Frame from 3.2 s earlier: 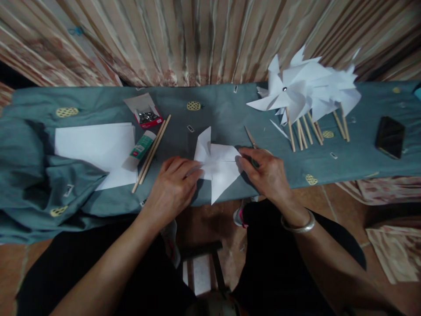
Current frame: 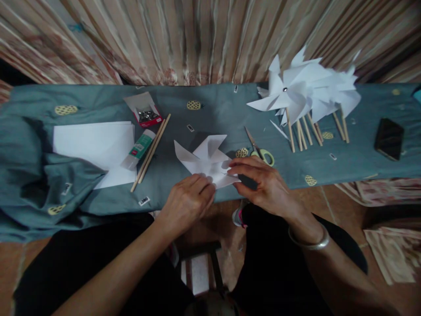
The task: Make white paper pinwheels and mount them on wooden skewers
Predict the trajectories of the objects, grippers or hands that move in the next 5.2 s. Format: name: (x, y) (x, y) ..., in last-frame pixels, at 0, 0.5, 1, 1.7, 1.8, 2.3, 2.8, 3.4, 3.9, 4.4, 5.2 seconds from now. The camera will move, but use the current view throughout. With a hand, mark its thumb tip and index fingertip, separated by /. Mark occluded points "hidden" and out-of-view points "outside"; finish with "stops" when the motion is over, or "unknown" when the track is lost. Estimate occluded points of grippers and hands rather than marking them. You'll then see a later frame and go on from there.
left hand: (213, 192)/(213, 193) (212, 194)/(213, 196) (210, 193)/(218, 183) (211, 192)/(214, 186) (211, 192)/(214, 186) (211, 192)/(214, 188) (211, 192)/(214, 188) (212, 193)/(215, 186) (186, 170)/(185, 164) (182, 160)/(194, 162) (197, 161)/(201, 159)
right hand: (237, 181)/(225, 176) (227, 174)/(223, 176) (214, 166)/(212, 169) (213, 164)/(212, 167) (213, 164)/(212, 167) (213, 164)/(213, 165) (214, 166)/(207, 167) (222, 180)/(206, 169) (219, 176)/(207, 170) (217, 169)/(206, 167) (206, 185)/(202, 165)

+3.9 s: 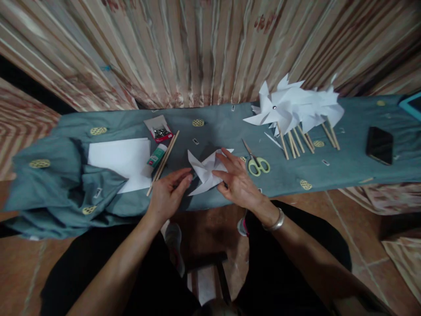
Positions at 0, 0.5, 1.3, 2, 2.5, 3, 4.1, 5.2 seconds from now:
white paper pinwheel: (208, 170) (208, 167) (205, 167) (204, 166) (204, 167) (180, 156) (8, 144) (27, 143)
left hand: (193, 176)/(193, 171) (190, 167)/(200, 169) (203, 167)/(205, 166) (211, 172)/(205, 163) (210, 171)/(203, 164) (184, 162)/(176, 155) (27, 150)/(12, 145) (43, 149)/(31, 149)
right hand: (221, 181)/(211, 176) (220, 176)/(210, 174) (210, 189)/(207, 171) (211, 200)/(206, 171) (213, 195)/(205, 171) (255, 144)/(232, 134) (163, 136)/(161, 137) (159, 132)/(159, 133)

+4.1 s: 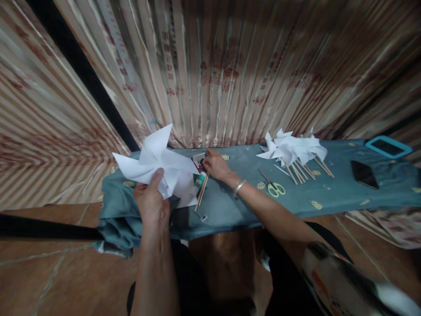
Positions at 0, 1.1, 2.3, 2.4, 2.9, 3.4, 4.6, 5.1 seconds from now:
white paper pinwheel: (158, 165) (166, 165) (208, 164) (215, 162) (237, 159) (239, 161) (279, 171) (279, 173)
silver thumbtack: hidden hidden hidden hidden (248, 182) (248, 188) (284, 179) (285, 181)
left hand: (166, 168)/(157, 166) (174, 168)/(164, 168) (215, 169)/(206, 166) (222, 167)/(212, 165) (241, 163)/(234, 160) (242, 167)/(237, 165) (283, 178)/(275, 173) (284, 180)/(275, 174)
right hand: (206, 165)/(203, 166) (200, 162)/(199, 163) (247, 183)/(245, 186) (249, 186)/(247, 188) (249, 182)/(246, 183) (248, 189)/(247, 191) (287, 181)/(285, 182) (288, 182)/(286, 183)

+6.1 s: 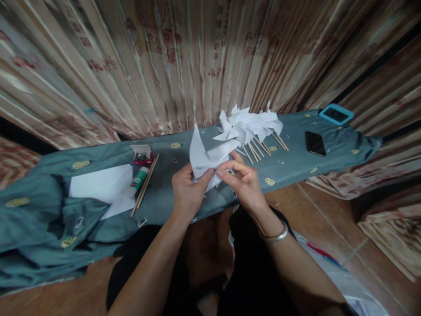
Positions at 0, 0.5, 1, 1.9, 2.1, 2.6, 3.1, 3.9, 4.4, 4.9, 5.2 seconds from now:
white paper pinwheel: (210, 162) (208, 163) (205, 165) (207, 171) (207, 172) (207, 172) (205, 174) (203, 176) stops
silver thumbtack: (215, 170) (213, 171) (210, 172) (209, 175) (208, 175) (208, 175) (208, 176) (205, 178) stops
left hand: (213, 170)/(210, 165) (212, 171)/(210, 165) (208, 172)/(205, 167) (207, 175)/(204, 172) (206, 175)/(203, 174) (207, 175)/(202, 172) (207, 178)/(201, 175) stops
right hand: (216, 172)/(217, 173) (212, 172)/(213, 173) (210, 172)/(214, 169) (209, 176)/(211, 170) (208, 176)/(211, 172) (207, 176)/(213, 176) (208, 179)/(208, 175) (205, 181)/(206, 175) stops

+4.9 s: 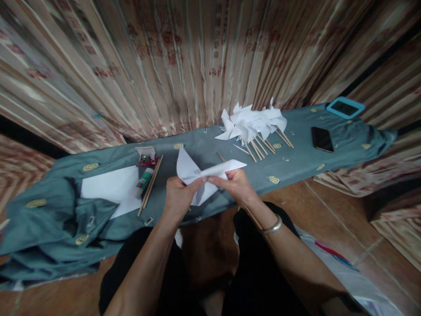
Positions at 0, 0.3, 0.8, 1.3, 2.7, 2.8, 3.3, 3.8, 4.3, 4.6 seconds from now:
white paper pinwheel: (205, 176) (204, 176) (203, 176) (200, 178) (203, 185) (204, 185) (209, 185) (212, 190) (219, 185) (219, 189)
wooden skewer: (153, 183) (153, 183) (153, 183) (153, 183) (156, 167) (156, 167) (158, 169) (166, 175) (206, 177) (209, 180)
silver thumbtack: (207, 178) (206, 178) (205, 178) (201, 181) hidden hidden hidden hidden (213, 183) (213, 186)
left hand: (207, 180)/(201, 179) (208, 179)/(203, 177) (207, 181)/(202, 178) (203, 183)/(200, 181) (161, 173)/(164, 167) (158, 177)/(163, 169) (159, 178)/(162, 170) (169, 174)/(172, 174) (212, 177)/(208, 176) (212, 183)/(211, 182)
right hand: (207, 181)/(208, 176) (207, 180)/(206, 176) (205, 181)/(207, 177) (202, 181)/(203, 180) (212, 185)/(209, 185) (213, 185)/(210, 185) (220, 184)/(213, 185) (220, 185)/(215, 187) (231, 183)/(226, 179) (233, 182)/(227, 180)

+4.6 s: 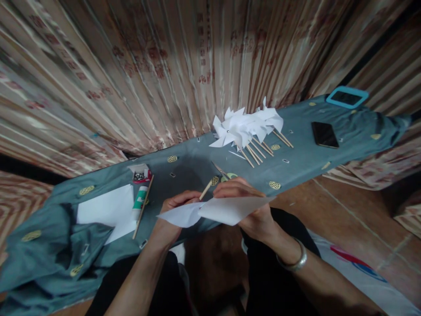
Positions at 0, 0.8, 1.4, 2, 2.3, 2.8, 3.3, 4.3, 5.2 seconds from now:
white paper pinwheel: (207, 211) (206, 209) (204, 193) (203, 192) (208, 183) (210, 177) (194, 165) stops
wooden skewer: (200, 197) (206, 199) hidden hidden hidden (196, 207) (185, 196) stops
silver thumbtack: (200, 209) (203, 196) (205, 189) (205, 190) (202, 184) (198, 175) (194, 165) (193, 162) (192, 162)
left hand: (202, 202)/(202, 200) (202, 205)/(204, 206) (202, 202)/(203, 199) (200, 205)/(200, 201) (199, 207)/(201, 209) (200, 211)/(202, 208) (187, 203)/(191, 199) (189, 204)/(191, 197) (188, 204)/(190, 196)
right hand: (222, 201)/(215, 200) (221, 200)/(215, 200) (208, 194)/(211, 188) (204, 193)/(204, 187) (210, 185)/(210, 180) (212, 177)/(212, 175) (211, 180)/(213, 174) (195, 192)/(198, 194) (218, 170)/(220, 168)

